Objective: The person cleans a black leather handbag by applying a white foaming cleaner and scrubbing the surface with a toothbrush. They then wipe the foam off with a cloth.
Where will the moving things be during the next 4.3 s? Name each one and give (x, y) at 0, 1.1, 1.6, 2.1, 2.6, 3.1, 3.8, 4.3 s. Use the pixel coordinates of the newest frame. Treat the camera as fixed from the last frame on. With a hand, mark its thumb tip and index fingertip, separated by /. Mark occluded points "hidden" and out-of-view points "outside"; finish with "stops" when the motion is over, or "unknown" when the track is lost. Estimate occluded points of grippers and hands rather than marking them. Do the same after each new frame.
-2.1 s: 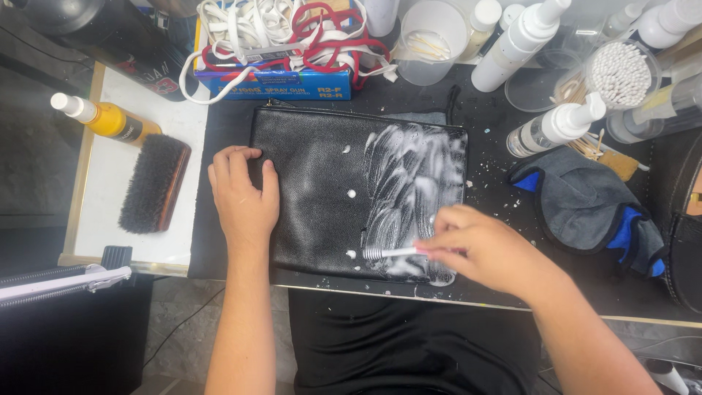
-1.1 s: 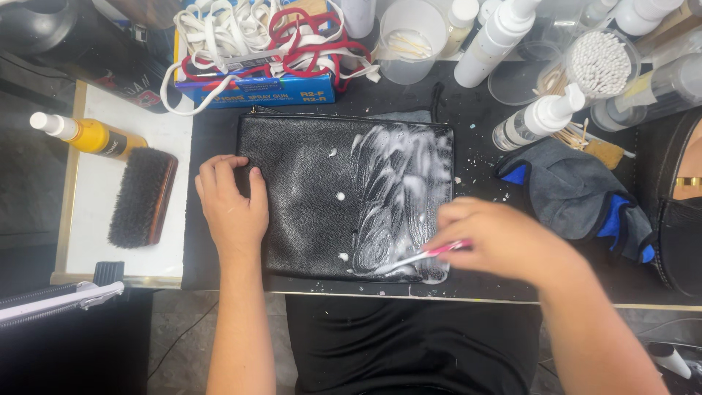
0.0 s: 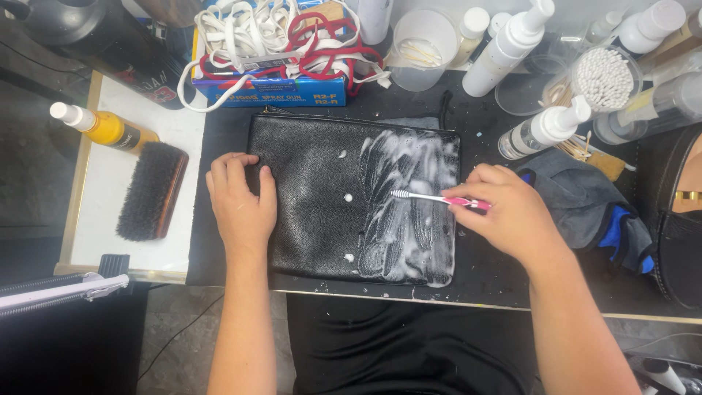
pink and white toothbrush: (442, 199) (474, 227) (510, 193) (516, 188) (500, 190) stops
foam cleaner pump bottle with dark label: (541, 131) (541, 131) (541, 131) (541, 131) (539, 130) (402, 135) (400, 139) (403, 175)
right hand: (450, 218)/(441, 204) (482, 243)/(474, 219) (512, 215)/(520, 201) (515, 204)/(536, 185) (512, 140)/(572, 92) (400, 156)/(364, 120) (403, 161)/(365, 125) (408, 202)/(371, 140)

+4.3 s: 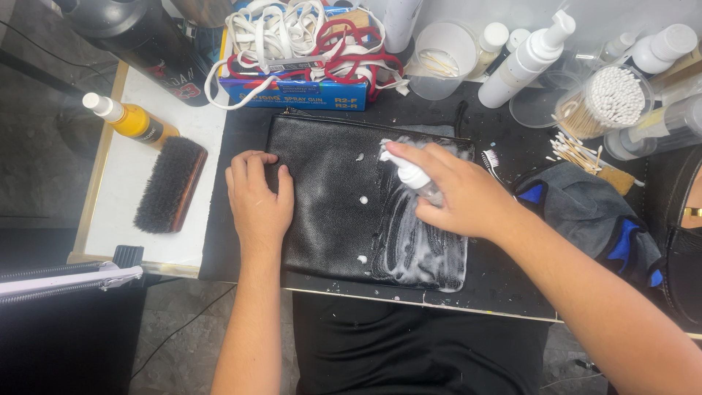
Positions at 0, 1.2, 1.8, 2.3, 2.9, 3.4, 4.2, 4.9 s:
foam cleaner pump bottle with dark label: (419, 180) (420, 183) (413, 183) (410, 206) (406, 241) (408, 269) (432, 219) (472, 158)
right hand: (423, 206)/(391, 144) (415, 201)/(391, 166) (407, 200)/(385, 169) (407, 227)/(376, 194) (405, 266)/(369, 234) (410, 292)/(370, 266) (428, 238)/(399, 211) (457, 176)/(475, 125)

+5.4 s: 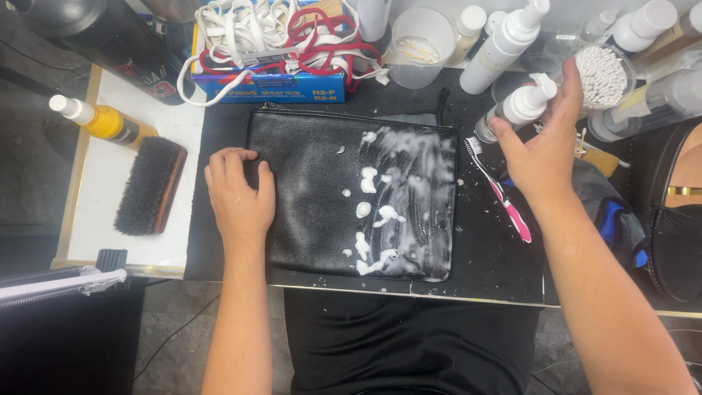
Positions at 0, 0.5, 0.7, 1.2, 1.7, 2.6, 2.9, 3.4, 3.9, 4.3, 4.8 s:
pink and white toothbrush: (499, 191) (502, 181) (438, 203) (415, 156) (406, 156) (436, 204) (411, 240) (409, 255) (415, 254) (457, 253) (425, 257)
right hand: (493, 123)/(569, 69) (499, 200)/(509, 196) (462, 214)/(460, 201) (426, 165)/(427, 154) (423, 160)/(422, 151) (446, 223)/(443, 210) (432, 247)/(425, 233) (426, 257)/(420, 246) (431, 256)/(428, 246) (474, 255)/(465, 243) (441, 261)/(437, 248)

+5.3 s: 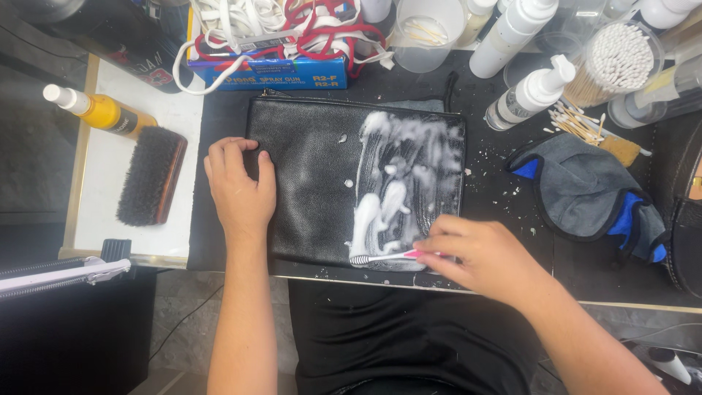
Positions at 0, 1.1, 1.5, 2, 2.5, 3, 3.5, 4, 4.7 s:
pink and white toothbrush: (407, 255) (432, 238) (415, 198) (414, 187) (429, 137) (475, 149) (491, 147) (464, 148) (406, 164)
left hand: (264, 156)/(253, 148) (264, 156)/(252, 147) (264, 156)/(253, 147) (264, 156)/(253, 147) (265, 155)/(253, 148) (264, 156)/(253, 148) (262, 158)/(252, 149) (332, 247)/(338, 238) (380, 394)/outside
right hand: (421, 257)/(418, 245) (451, 235)/(446, 220) (434, 202)/(436, 191) (430, 198)/(431, 187) (437, 147)/(441, 142) (484, 158)/(489, 153) (498, 159)/(503, 154) (476, 161)/(480, 154) (422, 164)/(425, 155)

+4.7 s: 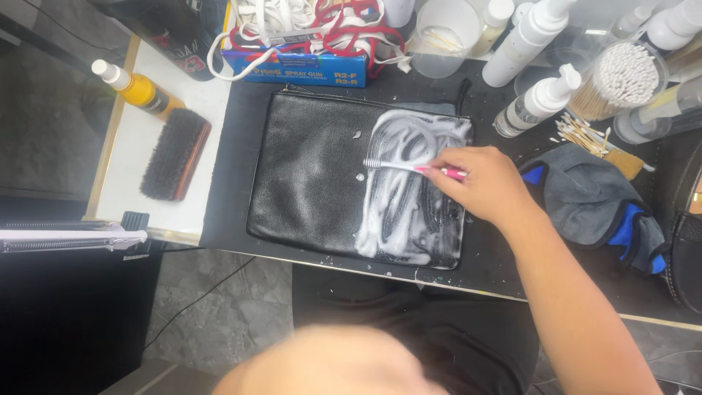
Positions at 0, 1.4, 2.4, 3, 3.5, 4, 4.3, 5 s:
pink and white toothbrush: (417, 168) (418, 232) (432, 252) (497, 264) (497, 226) (502, 210) (493, 229) (443, 174)
left hand: (386, 352)/(415, 365) (302, 146)/(304, 135) stops
right hand: (432, 168)/(435, 161) (429, 245)/(436, 238) (449, 255)/(454, 246) (508, 269)/(506, 253) (509, 237)/(513, 225) (513, 225)/(513, 216) (509, 231)/(505, 223) (459, 185)/(461, 176)

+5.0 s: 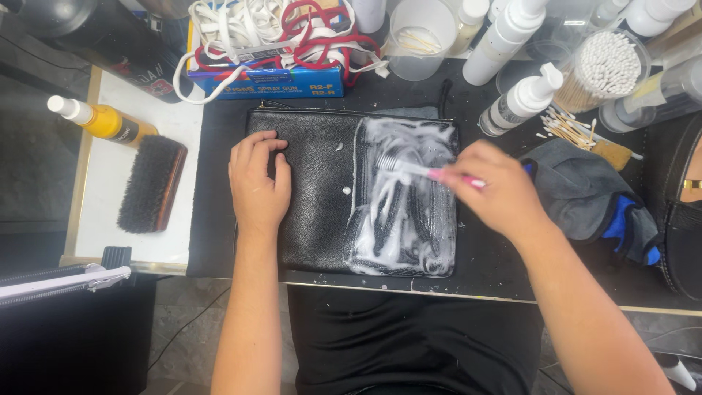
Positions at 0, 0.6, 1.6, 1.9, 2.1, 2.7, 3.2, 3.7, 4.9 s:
pink and white toothbrush: (432, 173) (457, 166) (434, 194) (434, 200) (422, 241) (440, 251) (475, 225) (450, 158) (407, 196)
right hand: (448, 184)/(450, 175) (461, 189)/(462, 179) (438, 215)/(439, 204) (438, 221)/(441, 211) (439, 237)/(438, 226) (455, 255)/(449, 242) (483, 237)/(476, 225) (458, 173)/(463, 161) (419, 204)/(426, 197)

